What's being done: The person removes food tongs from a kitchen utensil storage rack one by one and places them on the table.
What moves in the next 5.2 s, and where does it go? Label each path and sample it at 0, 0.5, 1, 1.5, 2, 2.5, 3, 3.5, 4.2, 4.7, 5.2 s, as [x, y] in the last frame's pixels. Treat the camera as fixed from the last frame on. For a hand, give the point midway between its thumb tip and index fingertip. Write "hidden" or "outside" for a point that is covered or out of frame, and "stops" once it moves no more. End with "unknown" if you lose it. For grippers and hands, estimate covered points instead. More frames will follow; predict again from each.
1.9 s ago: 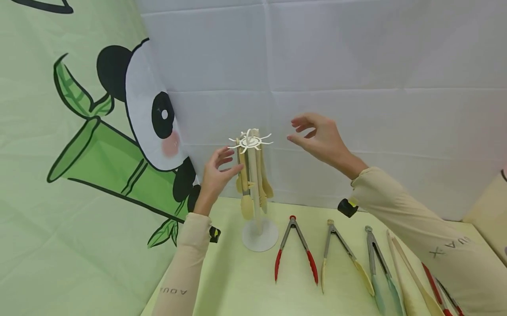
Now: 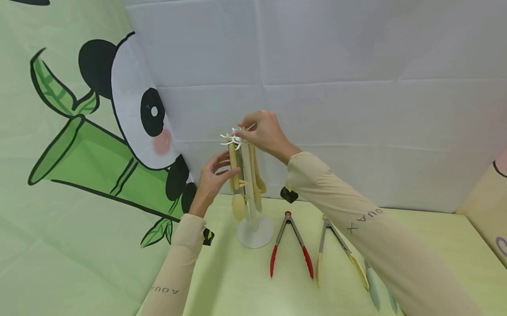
yellow silicone-tipped tongs: [236, 178] [235, 177] [230, 177] [225, 177] [213, 180] [208, 186] [205, 198] [202, 207] [197, 213] [195, 219] [196, 225]
left hand: [228, 159] [228, 158] [224, 158] [218, 157] [208, 160] [204, 167] [202, 179] [197, 187] [192, 194] [192, 199] [192, 204]

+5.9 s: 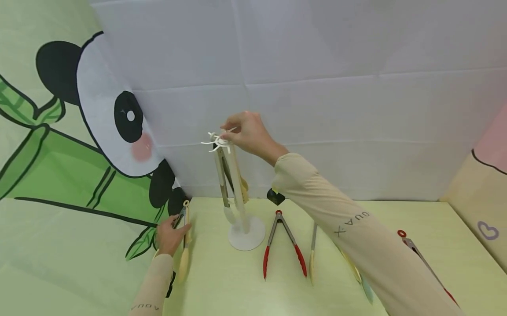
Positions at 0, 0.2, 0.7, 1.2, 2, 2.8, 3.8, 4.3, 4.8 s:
yellow silicone-tipped tongs: [183, 238] [183, 240] [185, 240] [186, 240] [183, 241] [187, 248] stops
white-tipped steel tongs: [223, 183] [223, 183] [223, 183] [223, 183] [223, 183] [223, 183] [223, 183] [223, 183] [213, 194]
left hand: [178, 218] [178, 220] [180, 221] [182, 224] [181, 222] [190, 205] [208, 186] [213, 183] [218, 186]

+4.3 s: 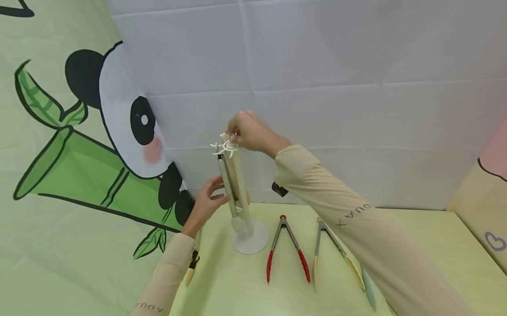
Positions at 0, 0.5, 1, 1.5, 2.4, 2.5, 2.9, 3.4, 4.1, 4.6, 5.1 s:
white-tipped steel tongs: [230, 191] [230, 192] [227, 192] [224, 191] [215, 196] [215, 196] [213, 197] [209, 203] [207, 213] [207, 222] [209, 230]
left hand: [221, 185] [226, 189] [223, 189] [219, 188] [210, 188] [209, 188] [207, 189] [205, 193] [203, 201] [202, 208] [205, 215]

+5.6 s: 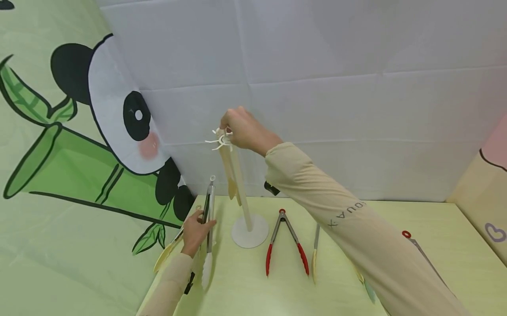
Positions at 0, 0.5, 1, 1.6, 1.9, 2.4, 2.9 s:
white-tipped steel tongs: [208, 230] [212, 230] [213, 233] [216, 235] [215, 236] stops
left hand: [205, 215] [208, 215] [208, 218] [212, 219] [211, 221] stops

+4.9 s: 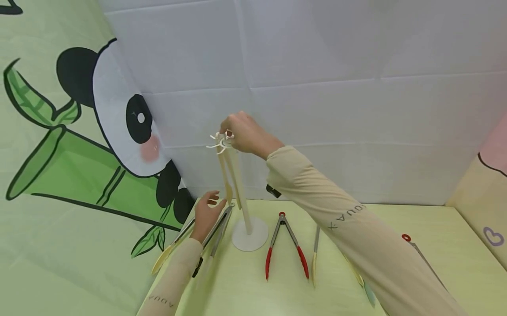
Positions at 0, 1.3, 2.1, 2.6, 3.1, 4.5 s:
left hand: [217, 196] [224, 175] [224, 175] [219, 174] [212, 176] [217, 182]

